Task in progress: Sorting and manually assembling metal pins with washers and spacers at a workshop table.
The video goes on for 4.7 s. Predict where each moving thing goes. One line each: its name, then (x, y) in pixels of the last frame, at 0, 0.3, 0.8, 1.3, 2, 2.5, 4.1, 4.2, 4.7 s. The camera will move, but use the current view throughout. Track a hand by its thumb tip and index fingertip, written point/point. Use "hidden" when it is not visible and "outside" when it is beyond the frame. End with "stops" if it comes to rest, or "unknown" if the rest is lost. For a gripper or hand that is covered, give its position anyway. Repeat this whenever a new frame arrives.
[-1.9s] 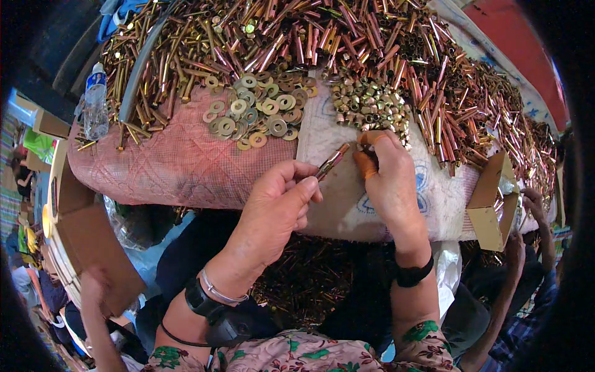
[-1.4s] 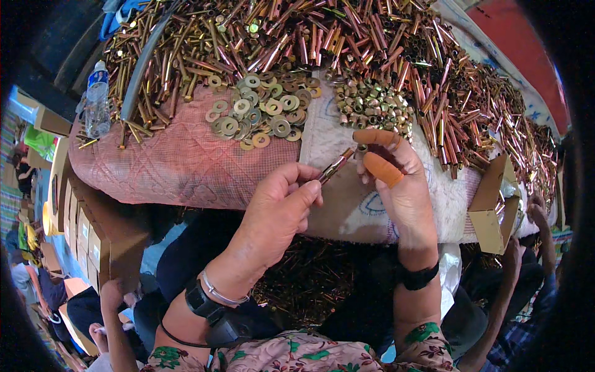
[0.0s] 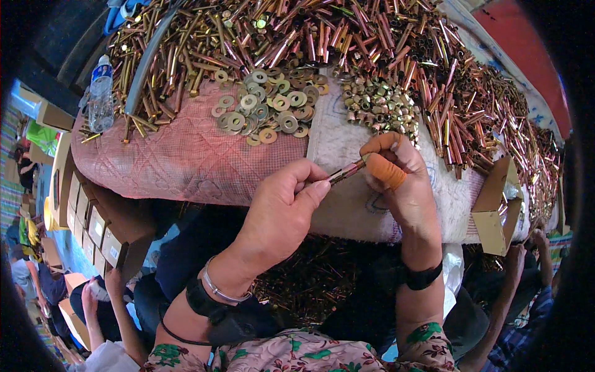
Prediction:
small brass cone nut: (365, 159) (358, 165) (364, 161) (359, 170) (362, 170) hidden hidden hidden hidden
left hand: (327, 186)/(327, 182) (324, 188)/(324, 185) (323, 183)/(325, 187) (325, 188)/(327, 186) (324, 190)/(326, 188) (323, 192)/(325, 190) (189, 105)/(177, 103) (186, 110)/(175, 108) (199, 100)/(195, 99)
right hand: (369, 159)/(369, 153) (362, 156)/(364, 155) (367, 164)/(362, 152) (363, 157)/(363, 158) (364, 160)/(364, 163) (362, 160)/(365, 161) (346, 160)/(348, 153) (341, 165)/(345, 159) (389, 138)/(393, 131)

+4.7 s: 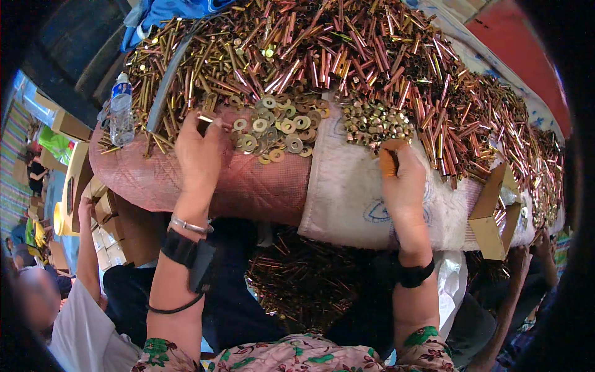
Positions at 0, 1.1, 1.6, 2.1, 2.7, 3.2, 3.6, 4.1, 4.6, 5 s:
long threaded bolt: (205, 120) (325, 169) (305, 163) (282, 157) (280, 156) (305, 170) (308, 183) (308, 164) (308, 167) (318, 173)
small brass cone nut: hidden (361, 159) (351, 154) hidden hidden (316, 149) (330, 149) (330, 149) (341, 153) (342, 159)
left hand: (216, 121)/(212, 121) (315, 188)/(324, 184) (299, 180)/(306, 178) (279, 174)/(284, 172) (277, 173)/(284, 171) (294, 186)/(301, 185) (302, 179)/(308, 180) (294, 170)/(305, 177) (296, 177)/(305, 179) (305, 186)/(312, 188)
right hand: (386, 155)/(390, 148) (364, 163)/(362, 153) (351, 158)/(351, 151) (310, 155)/(315, 144) (307, 155)/(311, 135) (320, 157)/(319, 143) (313, 192)/(318, 182) (350, 153)/(354, 144) (348, 157)/(346, 149) (361, 155)/(347, 147)

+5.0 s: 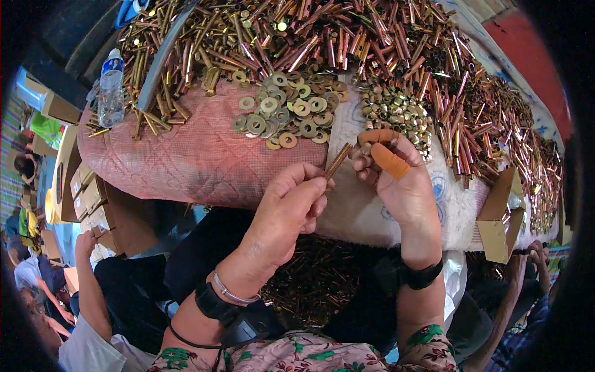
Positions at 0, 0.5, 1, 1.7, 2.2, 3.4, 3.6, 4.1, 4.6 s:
long threaded bolt: (337, 163) (340, 165) (346, 172) (348, 176) (346, 183) (346, 164) (351, 164) (350, 165) (351, 169)
small brass cone nut: (365, 149) (366, 152) (362, 154) (367, 159) (368, 170) (380, 148) stops
copper-coloured metal sleeve: hidden hidden hidden hidden hidden hidden hidden (447, 140) (426, 124)
left hand: (321, 177)/(329, 179) (328, 179)/(329, 187) (331, 184)/(332, 193) (333, 188)/(331, 198) (329, 191)/(326, 201) (332, 186)/(340, 184) (340, 188)/(343, 186) (339, 188)/(342, 189) (343, 188)/(344, 195)
right hand: (384, 146)/(368, 136) (379, 152)/(369, 138) (369, 158)/(369, 141) (370, 166)/(370, 150) (369, 174)/(370, 159) (447, 145)/(453, 135) (443, 146)/(449, 134) (442, 154)/(448, 149) (436, 142)/(442, 135)

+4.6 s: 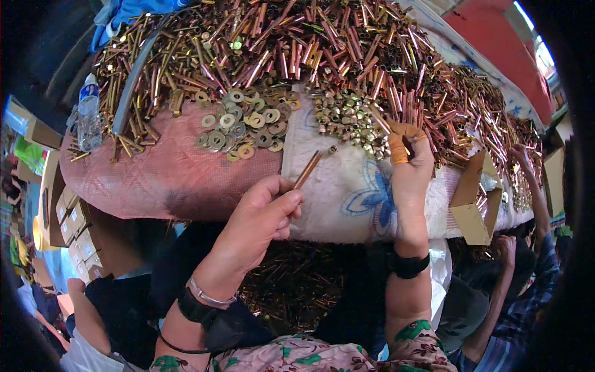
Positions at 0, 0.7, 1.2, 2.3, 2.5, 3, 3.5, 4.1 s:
long threaded bolt: (306, 171) (307, 248) hidden (306, 279) (311, 305) (322, 327) (324, 340) (334, 351)
small brass cone nut: (332, 150) (332, 150) (332, 150) (332, 282) (334, 307) (345, 327) (347, 339) (357, 349)
copper-coloured metal sleeve: (381, 121) (341, 231) hidden (311, 276) (316, 302) (327, 326) (329, 338) (339, 349)
left hand: (300, 190)/(302, 196) (296, 264)/(296, 267) (302, 283)/(305, 283) (294, 287)/(294, 290) (302, 310)/(300, 313) (313, 331)/(310, 334) (315, 342)/(312, 345) (323, 355)/(320, 357)
right hand: (393, 136)/(399, 129) (364, 221)/(364, 215) (303, 270)/(303, 257) (341, 279)/(337, 264) (341, 303)/(338, 289) (346, 322)/(345, 311) (348, 333)/(347, 323) (359, 342)/(360, 330)

